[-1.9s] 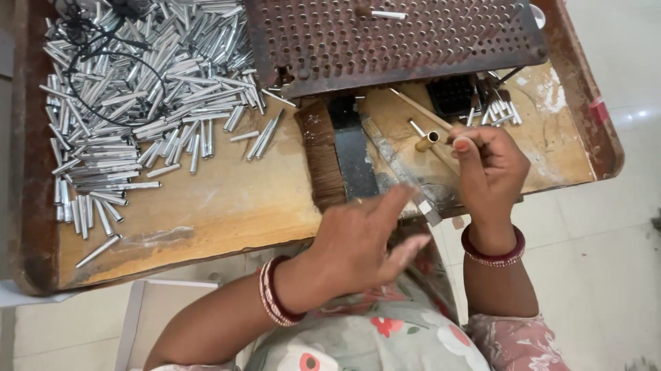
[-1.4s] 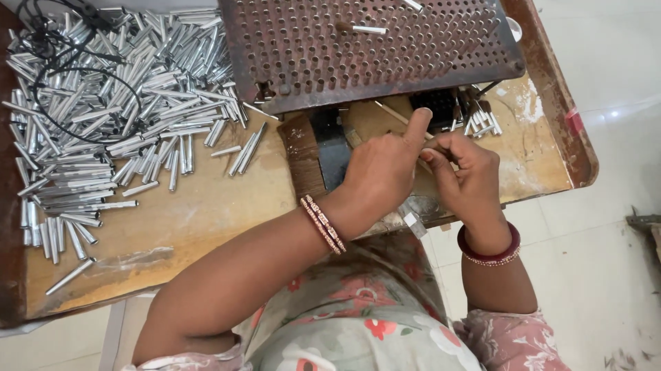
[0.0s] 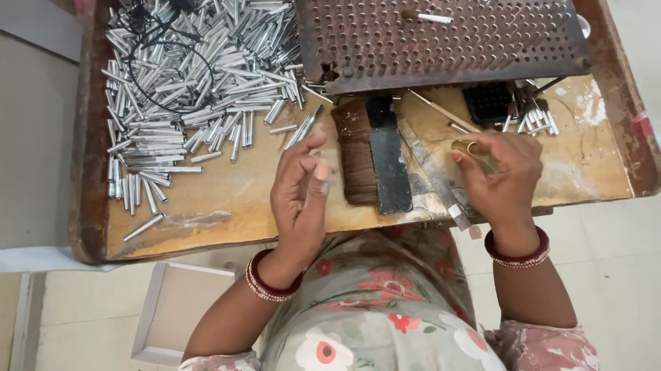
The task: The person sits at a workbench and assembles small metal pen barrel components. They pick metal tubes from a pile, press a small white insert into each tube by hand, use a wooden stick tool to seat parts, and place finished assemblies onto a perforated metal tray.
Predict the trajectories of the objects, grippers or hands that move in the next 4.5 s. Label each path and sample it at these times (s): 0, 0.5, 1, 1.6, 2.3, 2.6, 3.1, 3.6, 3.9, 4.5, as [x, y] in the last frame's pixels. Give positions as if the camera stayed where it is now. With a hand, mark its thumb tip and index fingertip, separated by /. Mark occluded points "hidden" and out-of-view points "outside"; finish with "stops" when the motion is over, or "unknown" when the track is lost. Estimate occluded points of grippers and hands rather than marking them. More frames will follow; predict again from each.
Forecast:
small brass cylinder cup: [474, 151] [469, 152] [468, 148] [451, 147] stops
tuft of brown bristles: hidden hidden hidden [468, 140] [467, 219] [438, 216] [426, 224] [455, 206] [438, 205] [435, 233]
left hand: [330, 174]/[327, 165] [335, 180]/[321, 164] [333, 181]/[320, 169] [381, 193]/[368, 178] [441, 206]/[436, 217] [416, 209]/[413, 216] [410, 218]/[409, 225] [298, 135]/[300, 125] [289, 136]/[292, 125] [396, 235]/[407, 219]
right hand: [457, 153]/[467, 144] [451, 158]/[469, 151] [447, 155]/[465, 152] [458, 142]/[466, 142] [476, 231]/[469, 206] [466, 224]/[468, 213] [416, 237]/[421, 208] [462, 209]/[465, 200] [450, 203]/[455, 197] [446, 231]/[444, 225]

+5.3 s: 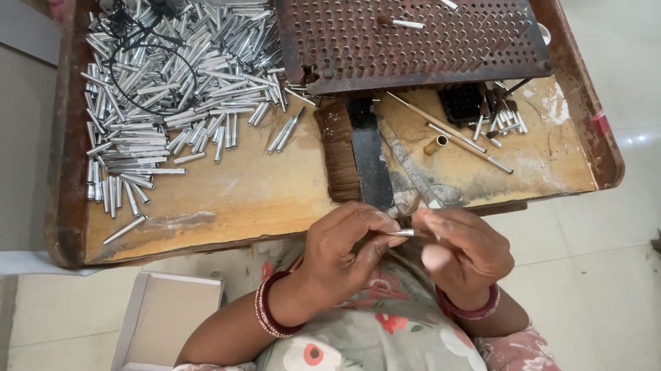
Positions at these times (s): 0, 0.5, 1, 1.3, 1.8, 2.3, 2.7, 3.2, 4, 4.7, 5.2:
metal-tipped wooden push stick: [470, 148] [470, 148] [464, 144] [479, 189] [406, 225] [456, 158] stops
silver metal tube: [401, 233] [390, 228] [353, 201] [346, 193] [357, 202] [386, 224] [407, 247] [405, 251] [457, 236] [472, 147] hidden
tuft of brown bristles: [421, 234] hidden hidden hidden [341, 192] [369, 216] [394, 238] [391, 242] [447, 222] hidden hidden
left hand: [390, 237]/[389, 226] [394, 236]/[393, 223] [355, 204]/[352, 199] [344, 196]/[345, 186] [356, 205]/[356, 198] [394, 233]/[391, 226] [391, 238]/[391, 234] [386, 240]/[389, 235] [421, 277]/[410, 256] [414, 296]/[419, 274] [341, 222]/[341, 166]
right hand: [426, 248]/[433, 218] [409, 244]/[415, 221] [462, 148]/[471, 138] [467, 191]/[478, 187] [408, 225]/[414, 219] [425, 221]/[433, 200] [408, 253]/[414, 235] [405, 259]/[413, 246] [462, 238]/[465, 233] [479, 151]/[489, 147] [385, 199]/[386, 179]

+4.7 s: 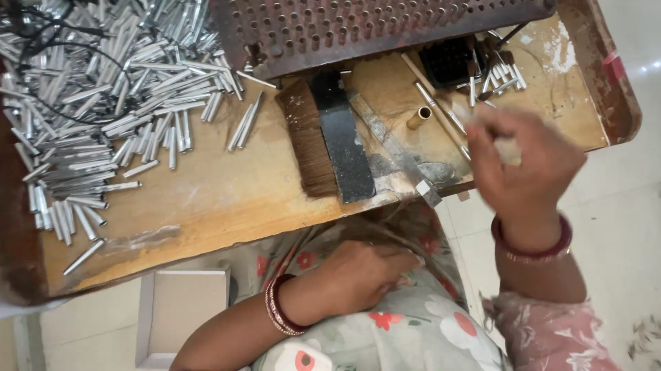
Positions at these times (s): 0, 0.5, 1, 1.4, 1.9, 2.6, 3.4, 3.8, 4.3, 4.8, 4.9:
small brass cylinder cup: [418, 117] [418, 117] [418, 117] [418, 117] [418, 117] [418, 117] [418, 117] [418, 117] [418, 117] [418, 117] [445, 110]
tuft of brown bristles: hidden hidden hidden hidden [328, 192] [371, 213] [390, 212] [448, 114] [450, 111] hidden hidden
left hand: [406, 284]/[411, 260] [320, 213]/[312, 152] [297, 238]/[280, 154] [272, 205]/[247, 179] [327, 203]/[320, 186] [360, 217]/[357, 219] [385, 219]/[383, 223] [424, 139]/[414, 59] [428, 128]/[447, 65] [425, 139]/[433, 57] [394, 157]/[381, 138]
right hand: [472, 122]/[485, 116] [365, 186]/[365, 162] [358, 190]/[364, 170] [334, 199]/[334, 190] [339, 183]/[347, 181] [370, 226]/[376, 193] [391, 222]/[402, 202] [458, 105]/[456, 110] [449, 115]/[454, 115] [433, 131]/[472, 81] [424, 125]/[445, 105]

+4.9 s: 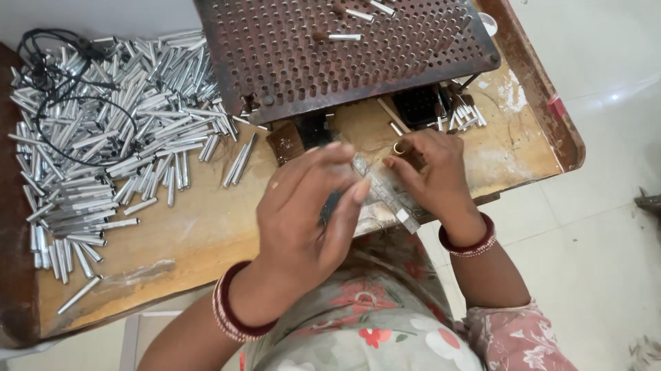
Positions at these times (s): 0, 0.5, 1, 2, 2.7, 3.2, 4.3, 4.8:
small brass cylinder cup: [405, 150] [412, 177] [411, 179] [390, 177] stops
silver metal tube: hidden hidden hidden hidden hidden hidden [379, 258] [358, 246]
tuft of brown bristles: hidden hidden hidden [404, 169] [389, 236] [398, 230] [384, 225] [376, 244]
left hand: [359, 193]/[346, 179] [263, 211]/[255, 218] [263, 212]/[245, 201] [296, 216]/[280, 204] [366, 234]/[367, 239] [301, 197]/[299, 192] [374, 262]/[374, 255] [343, 250]/[342, 241]
right hand: [390, 163]/[405, 145] [386, 180]/[404, 169] [387, 183]/[406, 176] [415, 168]/[417, 165] [381, 251]/[383, 216] [402, 226]/[409, 214] [395, 225]/[396, 215] [387, 240]/[383, 233]

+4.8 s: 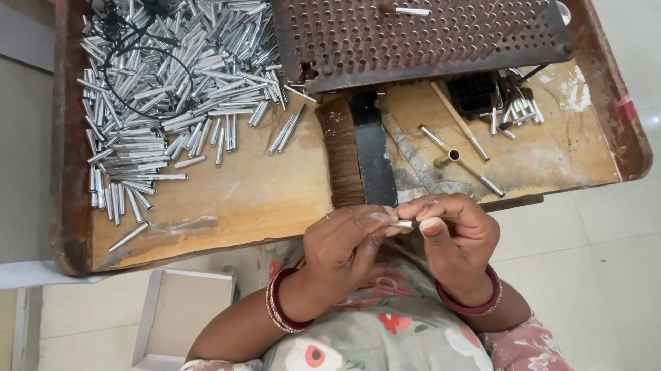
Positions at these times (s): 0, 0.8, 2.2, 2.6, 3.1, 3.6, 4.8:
metal-tipped wooden push stick: [463, 162] [463, 162] [439, 212] [414, 214] [412, 216] hidden [439, 149]
silver metal tube: [402, 224] [387, 228] [337, 181] [349, 187] [351, 191] [398, 225] [398, 238]
tuft of brown bristles: [418, 225] [416, 228] hidden hidden [334, 181] hidden [387, 223]
left hand: [385, 226]/[387, 215] [379, 229]/[380, 222] [336, 187]/[336, 181] [350, 192]/[348, 185] [355, 198]/[352, 190] [391, 228]/[393, 217] [401, 240]/[404, 234]
right hand: [432, 222]/[426, 215] [419, 275]/[423, 208] [448, 209]/[456, 203] [424, 219]/[427, 213] [420, 221]/[425, 214] [415, 233]/[422, 206] [403, 255]/[412, 249]

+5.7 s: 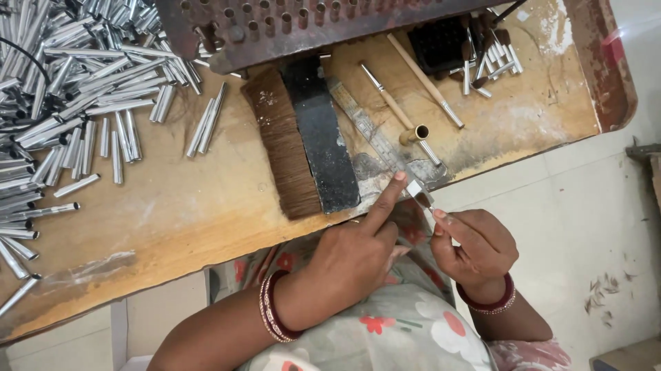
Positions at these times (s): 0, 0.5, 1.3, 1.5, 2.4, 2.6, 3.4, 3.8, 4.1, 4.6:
small brass cylinder cup: [413, 135] [413, 135] [413, 135] [413, 135] [413, 135] [413, 135] [413, 135] [413, 135] [465, 132] [445, 124]
tuft of brown bristles: hidden hidden hidden [299, 199] [354, 237] [369, 238] [437, 126] hidden hidden hidden
left hand: [402, 255]/[384, 241] [293, 226]/[285, 209] [249, 223]/[219, 198] [295, 223]/[283, 194] [349, 242]/[345, 244] [363, 245]/[360, 251] [411, 147]/[434, 81] [408, 150]/[428, 67] [298, 187]/[283, 170] [223, 163]/[219, 159]
right hand: [446, 217]/[440, 210] [510, 86]/[520, 60] [311, 207]/[312, 197] [313, 194]/[320, 190] [360, 240]/[372, 223] [369, 243]/[377, 225] [439, 126]/[441, 122] [408, 176]/[441, 98] [431, 131]/[460, 100] [420, 130]/[435, 116]

